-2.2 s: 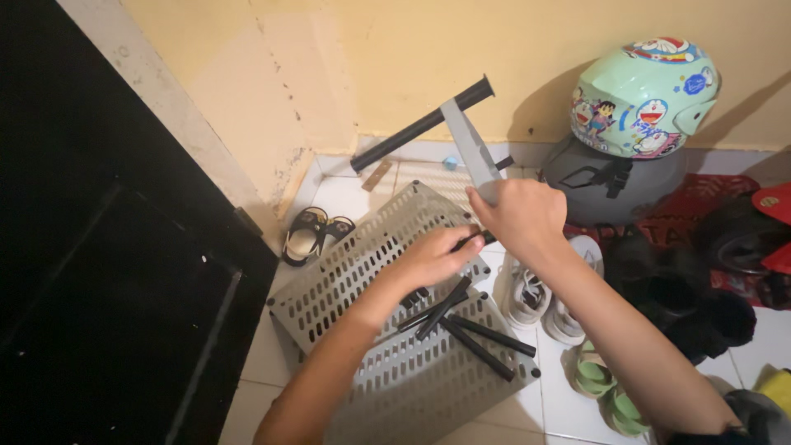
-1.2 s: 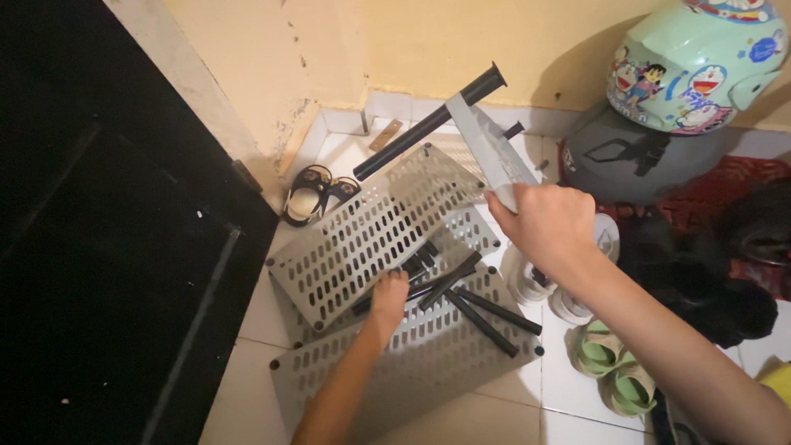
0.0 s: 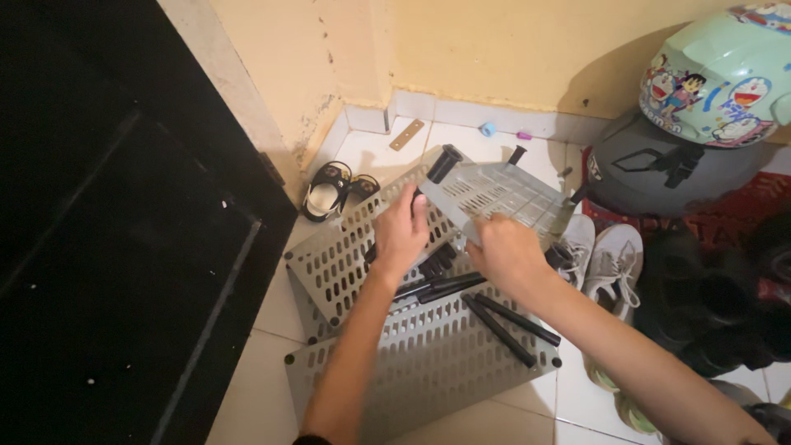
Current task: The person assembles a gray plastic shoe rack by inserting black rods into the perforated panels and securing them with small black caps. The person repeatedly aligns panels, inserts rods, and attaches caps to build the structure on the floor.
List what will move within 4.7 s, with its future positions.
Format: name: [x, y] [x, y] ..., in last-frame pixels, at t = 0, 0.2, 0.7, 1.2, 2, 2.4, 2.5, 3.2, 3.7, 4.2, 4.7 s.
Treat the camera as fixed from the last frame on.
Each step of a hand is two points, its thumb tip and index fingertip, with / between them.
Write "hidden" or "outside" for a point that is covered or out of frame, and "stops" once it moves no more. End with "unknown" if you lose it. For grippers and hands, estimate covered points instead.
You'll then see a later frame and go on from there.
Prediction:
gray perforated shelf panel: [504, 204] [508, 205] [514, 187] [501, 187] [492, 185] [495, 189] [493, 185] [522, 189] [532, 188] [533, 178] [527, 176]
black plastic rod: [395, 226] [399, 237] [424, 279] [413, 275] hidden hidden hidden hidden hidden hidden hidden
black plastic foot cap: [559, 256] [570, 259] [597, 249] [578, 245] [559, 256] [540, 274] [537, 277] [511, 301] [497, 292] [502, 273] [497, 276]
black plastic foot cap: [444, 164] [446, 173] [485, 141] [459, 156] [438, 162] [457, 166] [464, 159] [527, 174] [527, 183] [533, 156] [524, 155]
left hand: [423, 196]/[422, 188] [421, 199]/[430, 212] [439, 249]/[448, 264] [424, 284]/[436, 257] [440, 240]/[445, 223] [478, 229]/[480, 221] [481, 227]/[481, 222] [511, 243]/[486, 198] [482, 251]/[471, 212] [486, 236]/[473, 198] [482, 230]/[466, 194]
right hand: [472, 243]/[483, 232] [481, 251]/[492, 244] [503, 232]/[518, 227] [487, 238]/[501, 231] [475, 244]/[482, 236] [477, 260]/[480, 236] [484, 260]/[485, 235] [509, 299]/[501, 313] [482, 296]/[482, 299] [490, 271]/[493, 274] [487, 278]/[495, 273]

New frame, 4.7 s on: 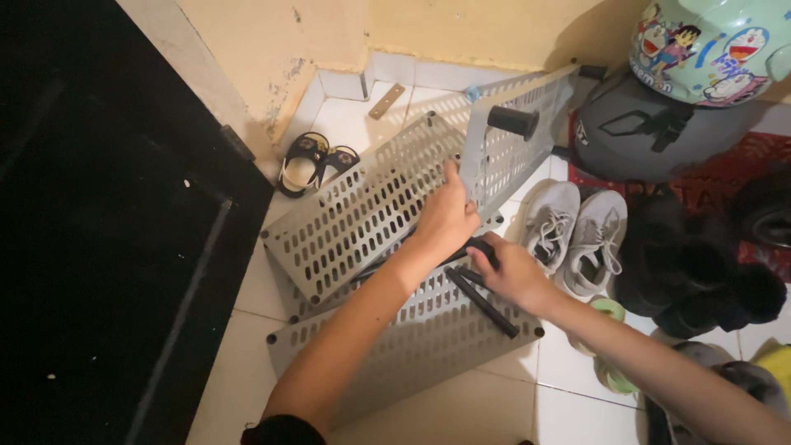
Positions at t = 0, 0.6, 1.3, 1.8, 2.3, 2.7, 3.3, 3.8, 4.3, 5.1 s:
gray perforated shelf panel: [515, 146] [516, 150] [511, 145] [513, 148] [513, 150] [505, 149] [504, 148] [499, 148] [498, 148] [508, 145]
black plastic foot cap: [483, 252] [481, 254] [473, 264] [470, 266] [465, 268] [465, 265] [460, 264] [461, 264] [461, 262] [458, 267]
black plastic foot cap: [513, 122] [515, 127] [495, 165] [516, 174] [495, 172] [479, 164] [477, 166] [469, 160] [466, 164] [487, 180]
left hand: [468, 204]/[451, 166] [471, 208]/[451, 169] [460, 233]/[458, 204] [464, 234]/[458, 199] [456, 237]/[455, 204] [455, 227]/[451, 210] [447, 224]/[445, 209] [447, 223]/[444, 210] [445, 224]/[442, 209] [452, 233]/[450, 206]
right hand: [474, 254]/[481, 248] [472, 237]/[463, 263] [452, 274]/[456, 283] [460, 274]/[465, 258] [454, 259]/[451, 277] [468, 274]/[466, 253] [453, 255]/[449, 274] [461, 274]/[459, 247] [459, 249]/[451, 267] [461, 278]/[461, 258]

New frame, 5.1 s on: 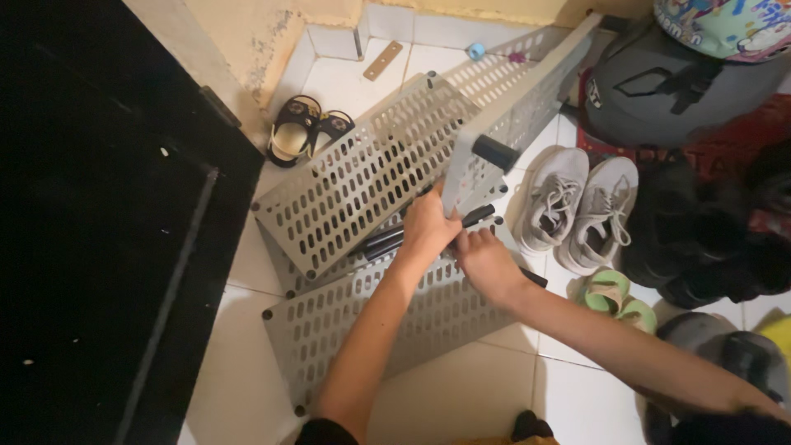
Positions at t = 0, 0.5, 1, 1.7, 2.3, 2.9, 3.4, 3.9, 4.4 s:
gray perforated shelf panel: [519, 114] [519, 117] [513, 116] [494, 122] [493, 125] [491, 120] [485, 125] stops
black plastic foot cap: [496, 153] [490, 156] [478, 154] [456, 146] [443, 138] [446, 148] [432, 146] stops
left hand: [456, 211]/[454, 182] [452, 213]/[453, 185] [451, 208]/[446, 193] [444, 207]/[443, 193] [441, 207]/[437, 205] [439, 206]/[436, 199] [437, 207]/[434, 201] [439, 210]/[438, 202] [438, 211]/[435, 207]
right hand: [466, 258]/[465, 237] [459, 243]/[454, 251] [467, 264]/[462, 240] [455, 252]/[455, 249] [470, 258]/[454, 244] [453, 256]/[458, 244] [474, 259]/[451, 231] [450, 246]/[451, 244] [452, 260]/[459, 245]

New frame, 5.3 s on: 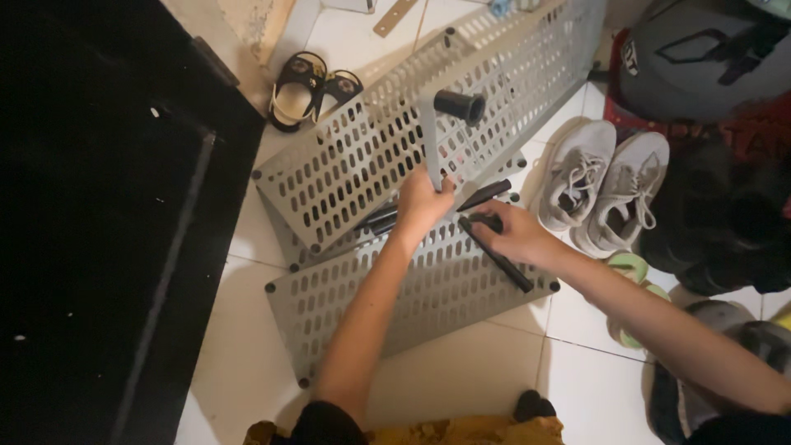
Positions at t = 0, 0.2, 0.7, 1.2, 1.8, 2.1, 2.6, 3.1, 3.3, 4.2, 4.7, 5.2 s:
gray perforated shelf panel: [514, 87] [505, 92] [509, 85] [530, 98] [527, 100] [531, 98] [538, 105] [540, 97] [541, 96] [545, 98] [543, 93] [550, 96]
black plastic foot cap: [487, 222] [473, 237] [452, 245] stops
black plastic foot cap: [460, 106] [447, 105] [455, 115] [480, 157] [471, 189] [473, 190] [484, 200] [471, 193] [475, 193] [482, 202] [484, 195] [477, 204]
left hand: [449, 182]/[445, 172] [451, 180]/[446, 172] [451, 183]/[448, 174] [458, 200]/[450, 187] [460, 199]/[440, 156] [465, 197]/[444, 167] [460, 202]/[448, 162] [458, 199]/[447, 169] [457, 202]/[450, 168] [461, 202]/[453, 169] [463, 200]/[452, 163] [470, 206]/[452, 174]
right hand: [478, 232]/[476, 219] [466, 248]/[464, 227] [463, 243]/[461, 230] [493, 129]/[469, 167] [470, 179]/[462, 205] [469, 187]/[464, 206] [463, 187]/[469, 210] [457, 208]/[470, 218] [464, 209]/[471, 216] [484, 182]/[468, 210] [484, 175]/[481, 210] [459, 223]/[488, 220]

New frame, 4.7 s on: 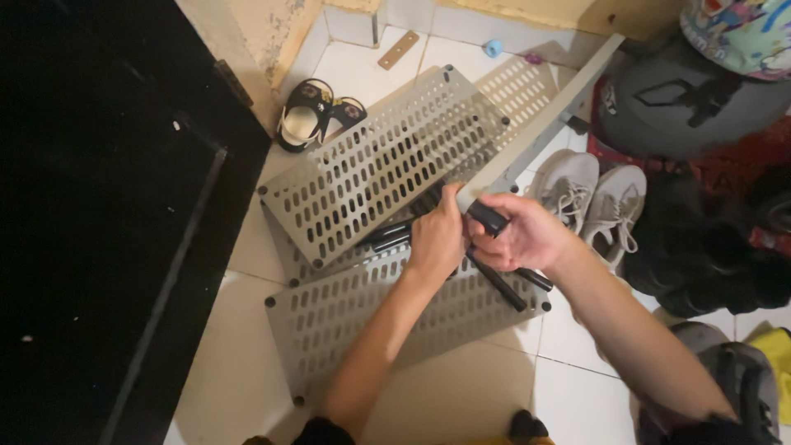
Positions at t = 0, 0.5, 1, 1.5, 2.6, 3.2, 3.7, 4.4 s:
right hand: [487, 199]/[484, 231] [461, 244]/[489, 242] [480, 236]/[496, 230] [478, 226]/[498, 225] [472, 233]/[486, 226] [459, 225]/[485, 243] [472, 237]/[483, 233] [474, 213]/[482, 237]

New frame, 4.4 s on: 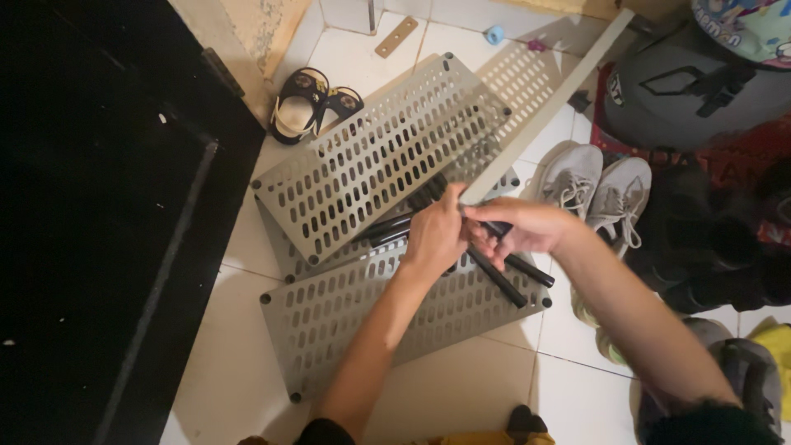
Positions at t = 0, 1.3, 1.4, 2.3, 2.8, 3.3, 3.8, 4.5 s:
gray perforated shelf panel: [544, 114] [546, 114] [547, 116] [545, 115] [520, 137] [477, 140] [504, 133] [467, 153]
black plastic foot cap: [493, 226] [476, 235] [479, 238] [476, 220] [454, 203] [315, 173] [311, 146] [580, 238]
left hand: [470, 222]/[460, 189] [471, 227]/[448, 198] [470, 225]/[448, 201] [461, 220]/[454, 193] [437, 206]/[421, 170] [339, 176]/[333, 165] [332, 169]/[339, 164] [438, 190]/[414, 173]
right hand: [471, 208]/[480, 233] [451, 229]/[478, 240] [453, 237]/[483, 239] [462, 232]/[479, 226] [500, 183]/[487, 211] [586, 158]/[583, 178] [590, 145]/[584, 141] [478, 198]/[477, 187]

